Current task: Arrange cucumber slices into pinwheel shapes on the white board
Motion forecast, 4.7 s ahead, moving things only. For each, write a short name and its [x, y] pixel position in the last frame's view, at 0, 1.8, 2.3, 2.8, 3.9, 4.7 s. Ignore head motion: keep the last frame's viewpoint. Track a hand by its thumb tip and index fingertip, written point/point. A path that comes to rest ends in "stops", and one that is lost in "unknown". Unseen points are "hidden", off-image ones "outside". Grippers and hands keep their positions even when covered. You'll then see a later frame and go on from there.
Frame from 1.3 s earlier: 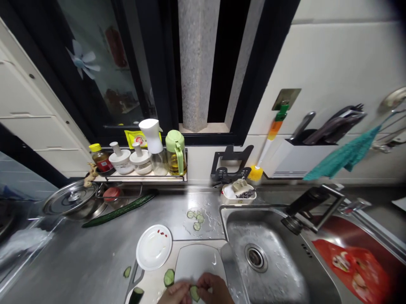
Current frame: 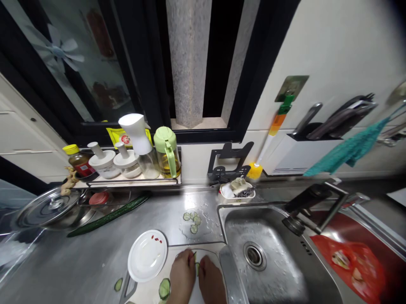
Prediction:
half-moon cucumber slice: hidden [165, 285] [166, 287] [181, 299] [197, 294] [193, 264]
left hand: [191, 255]/[195, 260] [157, 286]/[157, 278] [159, 285]/[161, 286] [180, 295]/[175, 302] [197, 289]/[196, 286] [187, 265]/[192, 264]

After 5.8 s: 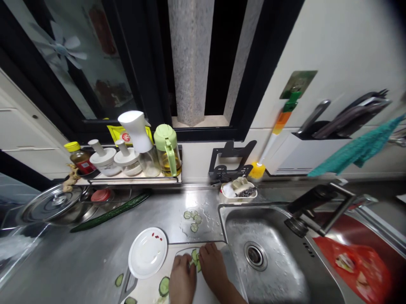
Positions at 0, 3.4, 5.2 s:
half-moon cucumber slice: hidden outside [211, 289]
right hand: [203, 254]/[200, 255] outside unknown

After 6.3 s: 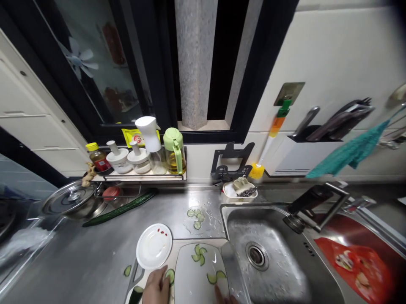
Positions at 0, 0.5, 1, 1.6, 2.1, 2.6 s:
half-moon cucumber slice: [170, 275] [171, 276] [183, 287] [195, 295] [205, 299] [214, 279]
left hand: [166, 273]/[166, 266] [166, 274]/[168, 274] [182, 282]/[182, 285] unknown

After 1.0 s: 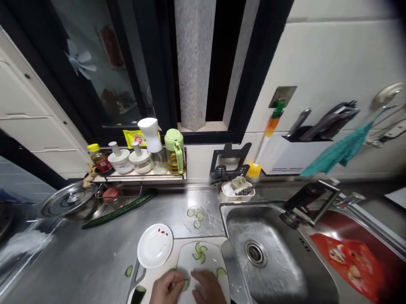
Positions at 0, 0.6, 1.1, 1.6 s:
half-moon cucumber slice: [185, 285] [197, 292] [207, 295] [215, 276]
right hand: [198, 291]/[192, 274] [205, 293]/[201, 291] [216, 299]/[210, 296] [226, 291]/[220, 293]

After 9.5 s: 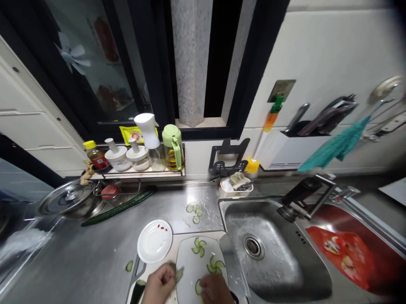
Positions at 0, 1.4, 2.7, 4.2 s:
half-moon cucumber slice: [179, 274] [195, 287] [197, 297] [195, 298]
left hand: [174, 276]/[171, 279] [197, 286]/[195, 286] [191, 297]/[195, 297] [175, 280]/[178, 280]
right hand: [207, 292]/[200, 286] [202, 288]/[201, 290] [207, 285]/[202, 283] [212, 289]/[210, 294]

